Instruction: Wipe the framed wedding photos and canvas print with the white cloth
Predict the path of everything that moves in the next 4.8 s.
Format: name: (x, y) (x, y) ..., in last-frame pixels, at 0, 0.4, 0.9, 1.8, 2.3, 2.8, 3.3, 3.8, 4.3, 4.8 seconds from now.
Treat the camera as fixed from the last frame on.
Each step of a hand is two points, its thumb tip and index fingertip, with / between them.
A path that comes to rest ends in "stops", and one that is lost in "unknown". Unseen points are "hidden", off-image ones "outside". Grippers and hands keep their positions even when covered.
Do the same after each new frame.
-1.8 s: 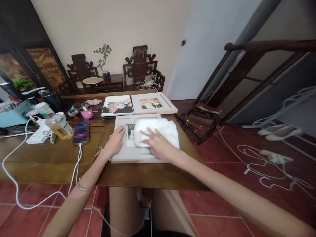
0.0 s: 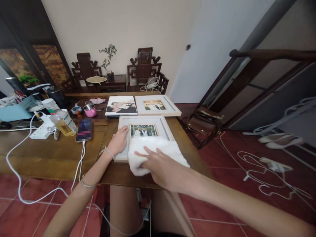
white cloth: (155, 153) (145, 122) (145, 140) (140, 116) (172, 117) (186, 144) (168, 122) (172, 138) (166, 135) (162, 126)
left hand: (124, 136)/(130, 128) (128, 130)/(129, 122) (128, 130)/(128, 124) (121, 138)/(131, 129) stops
right hand: (157, 171)/(140, 169) (138, 134)/(129, 131) (148, 155)/(132, 157) (138, 126)/(130, 123) (167, 125)/(159, 124) (187, 157)/(169, 156) (162, 131)/(154, 128) (170, 151)/(154, 145) (161, 147)/(150, 143) (156, 136)/(146, 129)

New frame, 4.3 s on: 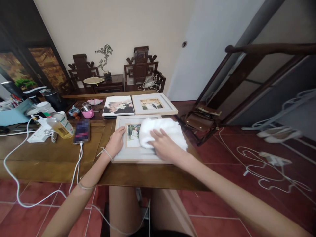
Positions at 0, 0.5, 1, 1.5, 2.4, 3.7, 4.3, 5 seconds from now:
white cloth: (162, 134) (158, 125) (162, 145) (160, 120) (155, 127) (140, 127) (165, 130) (149, 118)
left hand: (120, 137)/(128, 129) (120, 138)/(128, 130) (120, 138)/(128, 129) (120, 138)/(128, 130) (120, 138)/(128, 130) (123, 129)/(123, 120) (123, 137)/(130, 130) (120, 138)/(129, 132)
right hand: (158, 146)/(148, 143) (153, 136)/(143, 129) (164, 159)/(145, 157) (155, 130)/(145, 123) (150, 139)/(139, 133) (132, 141)/(124, 138) (170, 139)/(155, 135) (150, 125)/(142, 127)

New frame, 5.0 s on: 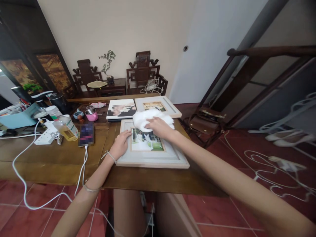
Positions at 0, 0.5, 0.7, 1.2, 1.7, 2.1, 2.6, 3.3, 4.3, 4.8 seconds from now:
white cloth: (153, 120) (171, 116) (167, 121) (180, 151) (166, 122) (178, 154) (162, 120) (161, 125) (157, 118) (168, 160)
right hand: (154, 127)/(145, 129) (167, 123)/(160, 121) (162, 130)/(154, 129) (184, 166)/(166, 161) (160, 132)/(152, 128) (178, 168)/(161, 164) (158, 130)/(150, 127) (157, 136)/(147, 130) (155, 130)/(144, 126) (176, 175)/(154, 177)

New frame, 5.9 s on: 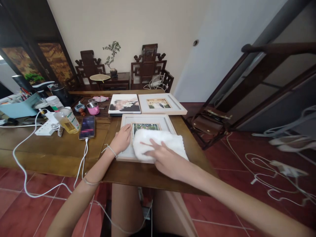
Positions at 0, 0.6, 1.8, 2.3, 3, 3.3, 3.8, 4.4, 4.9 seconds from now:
white cloth: (158, 145) (147, 133) (153, 116) (188, 141) (167, 119) (171, 153) (163, 117) (165, 142) (161, 129)
right hand: (161, 161)/(142, 156) (141, 147)/(129, 144) (152, 124)/(142, 124) (191, 152)/(171, 154) (162, 130)/(153, 126) (173, 170)/(152, 165) (159, 128)/(148, 123) (162, 155)/(147, 148) (157, 143)/(144, 139)

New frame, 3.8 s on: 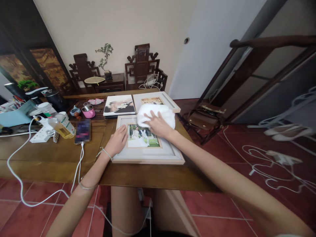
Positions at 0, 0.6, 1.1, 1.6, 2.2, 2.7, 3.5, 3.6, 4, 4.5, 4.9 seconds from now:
white cloth: (157, 117) (159, 141) (155, 129) (159, 137) (159, 143) (157, 129) (152, 143) (154, 130) (141, 128) (167, 141) (152, 116)
left hand: (128, 135)/(129, 128) (127, 135)/(129, 128) (126, 135)/(128, 128) (126, 134)/(128, 128) (127, 134)/(128, 128) (126, 135)/(129, 128) (127, 134)/(129, 128) (127, 134)/(130, 128) (126, 129)/(126, 122) (128, 135)/(129, 129) (128, 135)/(130, 128)
right hand: (153, 128)/(143, 124) (157, 155)/(142, 149) (152, 142)/(139, 140) (160, 149)/(143, 146) (163, 157)/(143, 156) (156, 141)/(142, 136) (157, 157)/(138, 154) (154, 144)/(138, 138) (140, 141)/(125, 139) (175, 155)/(156, 160) (153, 128)/(140, 124)

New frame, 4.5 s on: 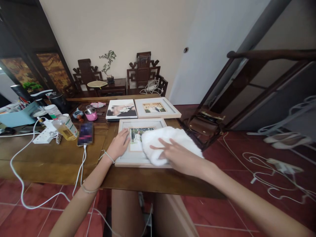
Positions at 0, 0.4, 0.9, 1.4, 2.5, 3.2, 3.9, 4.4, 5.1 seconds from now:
white cloth: (169, 145) (154, 120) (162, 120) (177, 150) (171, 137) (176, 159) (166, 135) (165, 137) (168, 158)
right hand: (177, 159)/(158, 164) (155, 132)/(142, 127) (163, 130)/(150, 130) (194, 163)/(171, 159) (171, 152)/(159, 145) (181, 179)/(160, 171) (163, 147)/(152, 144) (161, 149)/(150, 142) (175, 176)/(153, 175)

